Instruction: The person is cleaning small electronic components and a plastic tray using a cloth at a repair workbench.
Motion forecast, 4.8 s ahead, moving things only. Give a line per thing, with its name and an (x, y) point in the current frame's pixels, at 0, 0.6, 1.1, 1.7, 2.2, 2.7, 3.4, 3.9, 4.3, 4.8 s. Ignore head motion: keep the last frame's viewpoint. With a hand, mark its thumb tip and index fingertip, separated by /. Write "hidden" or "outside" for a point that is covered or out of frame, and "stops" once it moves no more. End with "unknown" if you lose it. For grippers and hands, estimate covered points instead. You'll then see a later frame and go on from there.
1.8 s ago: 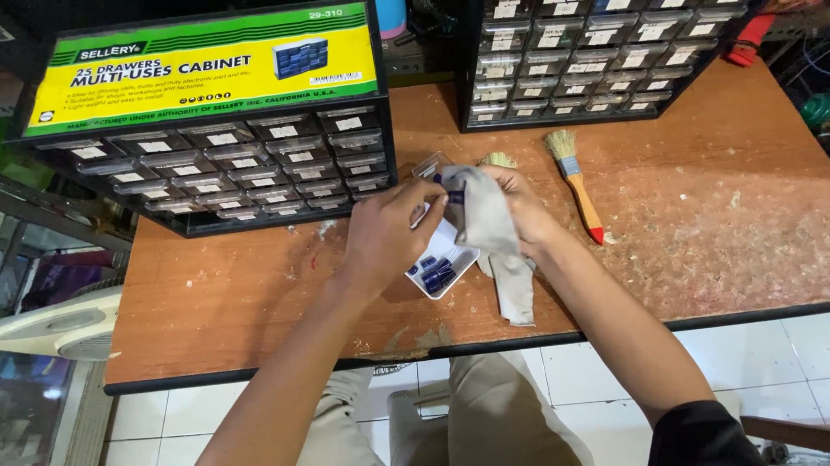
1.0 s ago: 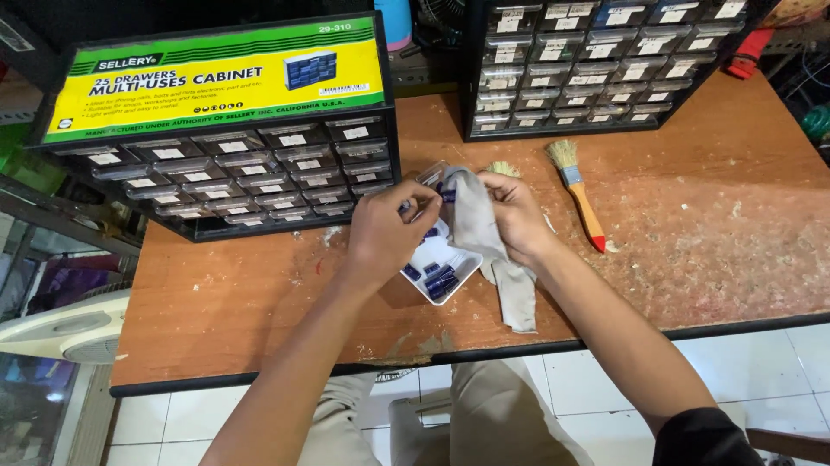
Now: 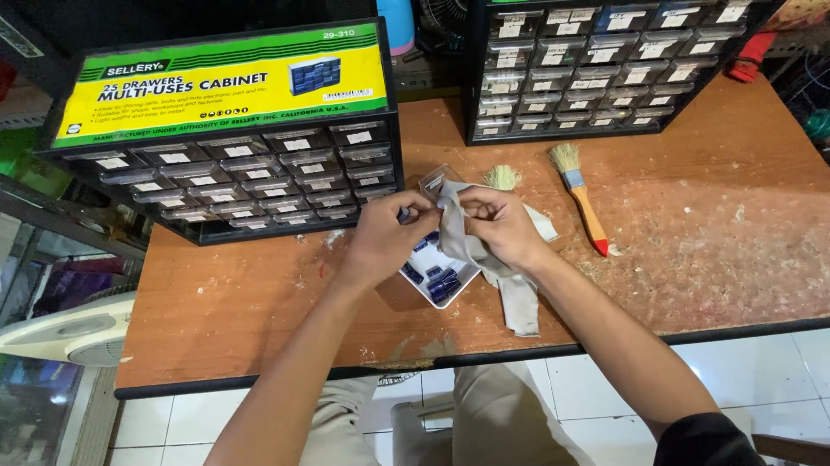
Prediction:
grey cleaning cloth: (482, 256) (483, 253) (483, 252) (495, 245) (496, 254) (485, 312) (520, 341) (528, 347) (513, 335) (526, 307)
small blue capacitor: hidden hidden hidden (457, 207) (450, 211) (438, 273) (473, 296) (486, 302) (471, 294) (500, 250)
white plastic tray of capacitors: (438, 268) (442, 270) (441, 269) (443, 270) (449, 280) (435, 324) (449, 363) (453, 360) (446, 346) (457, 313)
left hand: (440, 207)/(442, 208) (446, 223)/(446, 216) (451, 223)/(449, 215) (447, 213)/(449, 205) (442, 222)/(442, 223) (434, 278)/(434, 278) (461, 311)/(457, 318) (475, 319)/(464, 327) (458, 312)/(458, 317) (491, 262)/(495, 263)
right hand: (456, 229)/(450, 204) (459, 219)/(458, 202) (453, 217)/(452, 199) (473, 213)/(465, 198) (468, 202)/(457, 182) (463, 260)/(445, 239) (492, 281)/(482, 261) (510, 291)/(492, 273) (498, 279)/(476, 259) (521, 238)/(511, 221)

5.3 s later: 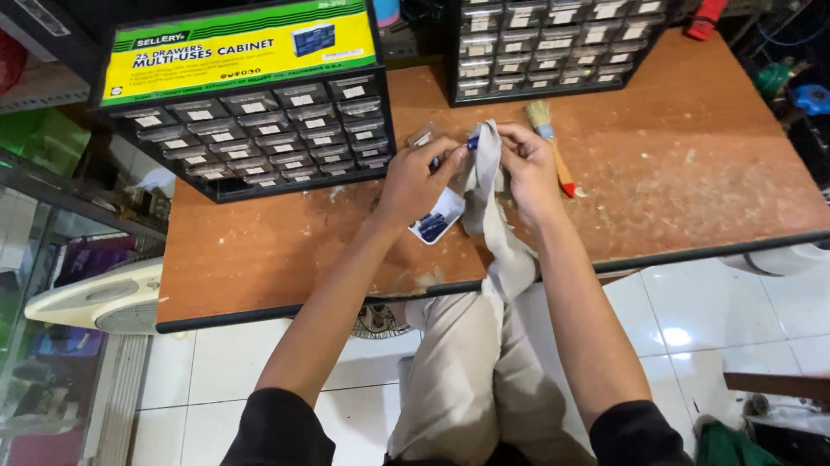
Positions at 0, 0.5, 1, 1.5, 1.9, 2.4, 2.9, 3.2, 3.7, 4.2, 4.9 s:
grey cleaning cloth: (492, 214) (485, 222) (481, 227) (484, 228) (486, 231) (483, 230) (481, 222) (480, 224) stops
small blue capacitor: (472, 144) (454, 154) (448, 156) (453, 154) (453, 154) (451, 158) (457, 157) (456, 163) (457, 164) (458, 165) hidden
white plastic tray of capacitors: (436, 214) (430, 213) (426, 211) (430, 211) (431, 212) (430, 213) (428, 202) (428, 201) (427, 202) (427, 200) (431, 193)
left hand: (469, 152)/(469, 152) (446, 157)/(452, 158) (444, 161)/(444, 161) (447, 162)/(447, 162) (446, 162)/(447, 163) (445, 164)/(443, 167) (450, 159)/(455, 167) (449, 168)/(449, 170) (449, 170)/(448, 169) (452, 178)/(452, 175) (459, 178)/(460, 174)
right hand: (489, 139)/(484, 127) (468, 161)/(466, 143) (460, 169)/(457, 154) (466, 159)/(462, 146) (466, 162)/(461, 151) (466, 169)/(462, 154) (468, 163)/(469, 145) (467, 165)/(466, 150) (468, 162)/(467, 148) (470, 167)/(469, 149) (476, 168)/(476, 152)

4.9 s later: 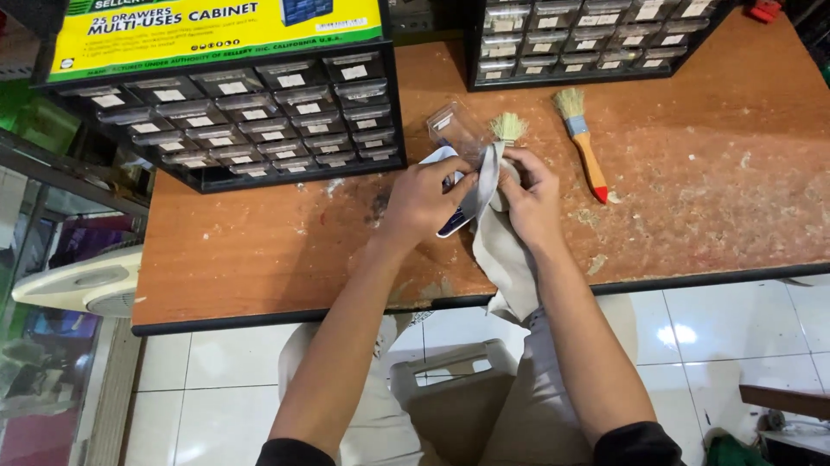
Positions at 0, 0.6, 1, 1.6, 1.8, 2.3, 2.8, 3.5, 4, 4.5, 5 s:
grey cleaning cloth: (498, 239) (493, 243) (494, 237) (494, 224) (490, 230) (492, 214) (498, 218) (491, 236) (486, 240) (499, 226) (491, 236)
small blue capacitor: hidden hidden (466, 169) (454, 146) (453, 145) (468, 159) (471, 168) (460, 162) (468, 167) (476, 172) (460, 166)
left hand: (474, 179)/(475, 173) (461, 186)/(470, 180) (459, 182)/(464, 172) (444, 151)/(452, 142) (450, 152)/(456, 145) (460, 162)/(458, 156) (465, 170)/(466, 165) (453, 170)/(456, 160) (450, 184)/(457, 175) (462, 171)/(462, 164) (453, 172)/(456, 162)
right hand: (495, 167)/(496, 149) (476, 182)/(479, 167) (475, 170)/(476, 156) (475, 141)/(468, 132) (473, 157)/(466, 144) (483, 164)/(478, 155) (487, 164)/(481, 154) (477, 172)/(476, 154) (471, 181)/(475, 162) (491, 176)/(487, 165) (473, 172)/(472, 156)

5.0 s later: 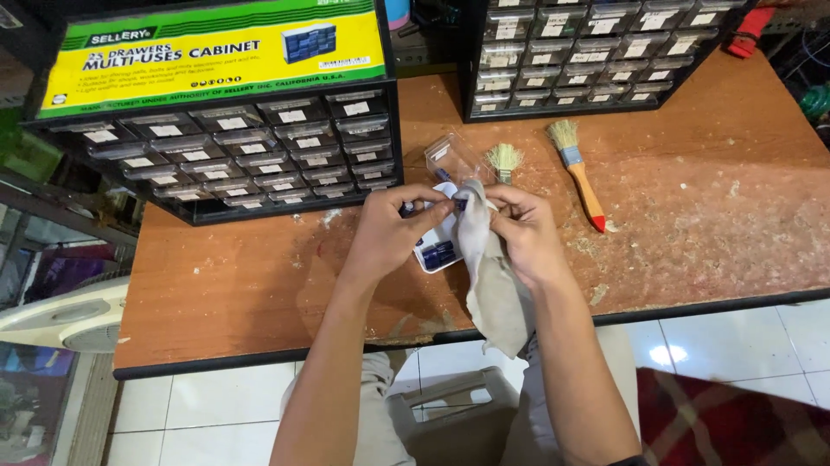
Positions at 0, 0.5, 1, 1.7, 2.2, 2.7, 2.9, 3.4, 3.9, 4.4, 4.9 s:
small blue capacitor: (459, 203) (453, 201) (450, 192) (445, 181) (455, 184) hidden hidden hidden (449, 194) (462, 201) (456, 196)
left hand: (452, 209)/(455, 199) (453, 211)/(453, 201) (446, 204)/(444, 195) (445, 187)/(445, 180) (454, 186)/(461, 186) (452, 213)/(454, 195) (456, 212)/(459, 198) (453, 213)/(453, 202) (456, 206)/(444, 194) (460, 219)/(459, 208) (465, 214)/(464, 198)
right hand: (471, 207)/(469, 191) (461, 208)/(464, 193) (456, 201)/(455, 187) (456, 197)/(464, 181) (469, 196)/(472, 199) (462, 202)/(465, 195) (472, 196)/(471, 195) (471, 198)/(470, 194) (477, 203)/(473, 187) (473, 195)/(476, 182) (482, 193)/(482, 184)

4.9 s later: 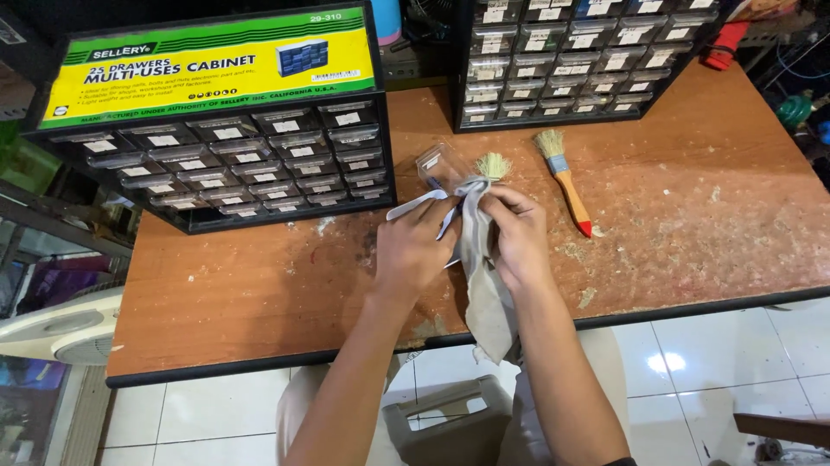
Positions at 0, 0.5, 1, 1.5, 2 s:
grey cleaning cloth: (484, 272) (497, 261) (483, 268) (491, 267) (478, 273)
left hand: (457, 218)/(456, 203) (443, 205)/(439, 192) (457, 215)/(456, 200) (453, 207)/(443, 191) (451, 217)/(441, 205)
right hand: (472, 198)/(472, 189) (503, 180)/(502, 172) (473, 199)/(470, 193) (484, 188)/(481, 183) (466, 202)/(465, 188)

